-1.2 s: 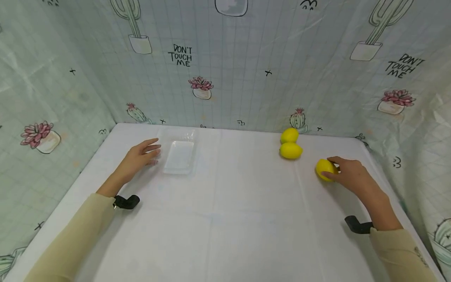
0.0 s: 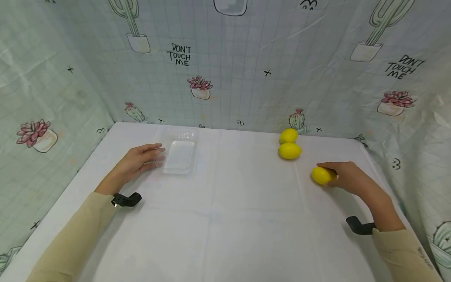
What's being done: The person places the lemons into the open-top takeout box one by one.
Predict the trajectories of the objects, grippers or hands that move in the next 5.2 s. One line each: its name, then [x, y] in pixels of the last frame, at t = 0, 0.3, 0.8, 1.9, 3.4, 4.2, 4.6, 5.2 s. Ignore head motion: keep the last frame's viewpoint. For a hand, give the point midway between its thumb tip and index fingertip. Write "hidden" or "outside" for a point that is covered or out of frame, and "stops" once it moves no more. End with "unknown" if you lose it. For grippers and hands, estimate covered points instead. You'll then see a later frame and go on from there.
yellow lemon: [323, 175] [324, 176] [314, 172] [273, 161] [225, 144] [197, 130] [183, 128] [173, 130]
right hand: [321, 176] [322, 178] [312, 174] [272, 164] [222, 145] [193, 132] [179, 129] [170, 129]

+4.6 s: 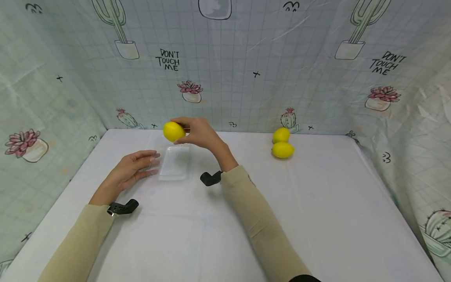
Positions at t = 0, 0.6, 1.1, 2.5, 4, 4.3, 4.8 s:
yellow lemon: [174, 132] [165, 134] [165, 143] [170, 152] stops
right hand: [170, 132] [162, 133] [161, 142] [214, 138] [281, 154] [286, 150] [284, 155]

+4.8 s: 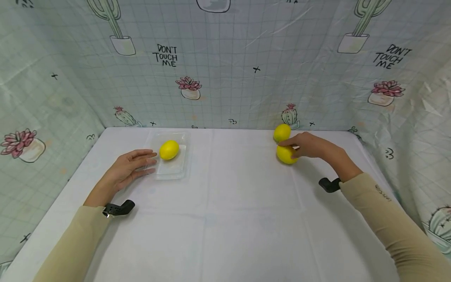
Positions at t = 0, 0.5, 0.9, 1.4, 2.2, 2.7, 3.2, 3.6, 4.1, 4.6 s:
yellow lemon: [287, 154] [287, 156] [286, 156] [286, 157] [278, 154] [270, 151] [265, 148] [260, 147] [256, 143] [248, 144]
right hand: [285, 152] [283, 155] [282, 153] [281, 158] [275, 157] [267, 154] [262, 150] [259, 148] [254, 145] [246, 145]

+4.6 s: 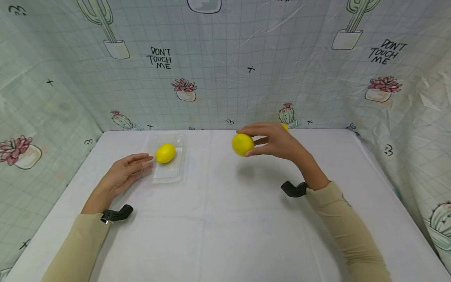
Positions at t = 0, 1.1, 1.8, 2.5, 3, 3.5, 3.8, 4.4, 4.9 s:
yellow lemon: [243, 144] [214, 144] [198, 143] [180, 135] [172, 131] [166, 133] [169, 142] [162, 144] [162, 147]
right hand: [242, 145] [212, 144] [194, 143] [176, 135] [168, 130] [160, 132] [163, 142] [156, 144] [155, 147]

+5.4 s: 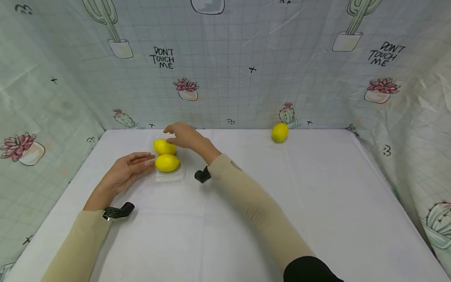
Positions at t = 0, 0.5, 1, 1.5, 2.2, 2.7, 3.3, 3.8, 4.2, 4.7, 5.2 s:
yellow lemon: [280, 132] [280, 132] [280, 132] [278, 135] [273, 144] [276, 152] [277, 152] [277, 153] [276, 150] [268, 145] [259, 141]
right hand: [163, 137] [216, 133] [274, 124] [279, 129] [270, 143] [271, 152] [273, 155] [273, 156] [272, 152] [263, 147] [254, 143]

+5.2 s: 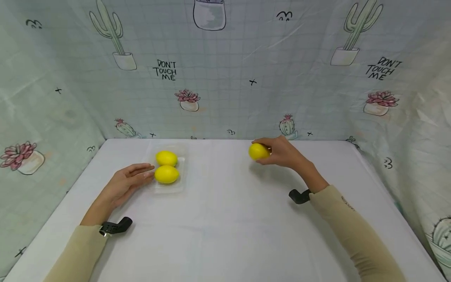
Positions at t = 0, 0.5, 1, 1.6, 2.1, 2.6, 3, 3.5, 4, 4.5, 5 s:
yellow lemon: [259, 151] [246, 147] [232, 145] [217, 143] [203, 143] [187, 146] [175, 150] [176, 159] [164, 154] [171, 164] [171, 163]
right hand: [254, 153] [240, 149] [226, 147] [211, 145] [197, 144] [180, 146] [169, 151] [171, 157] [160, 154] [164, 161] [166, 161]

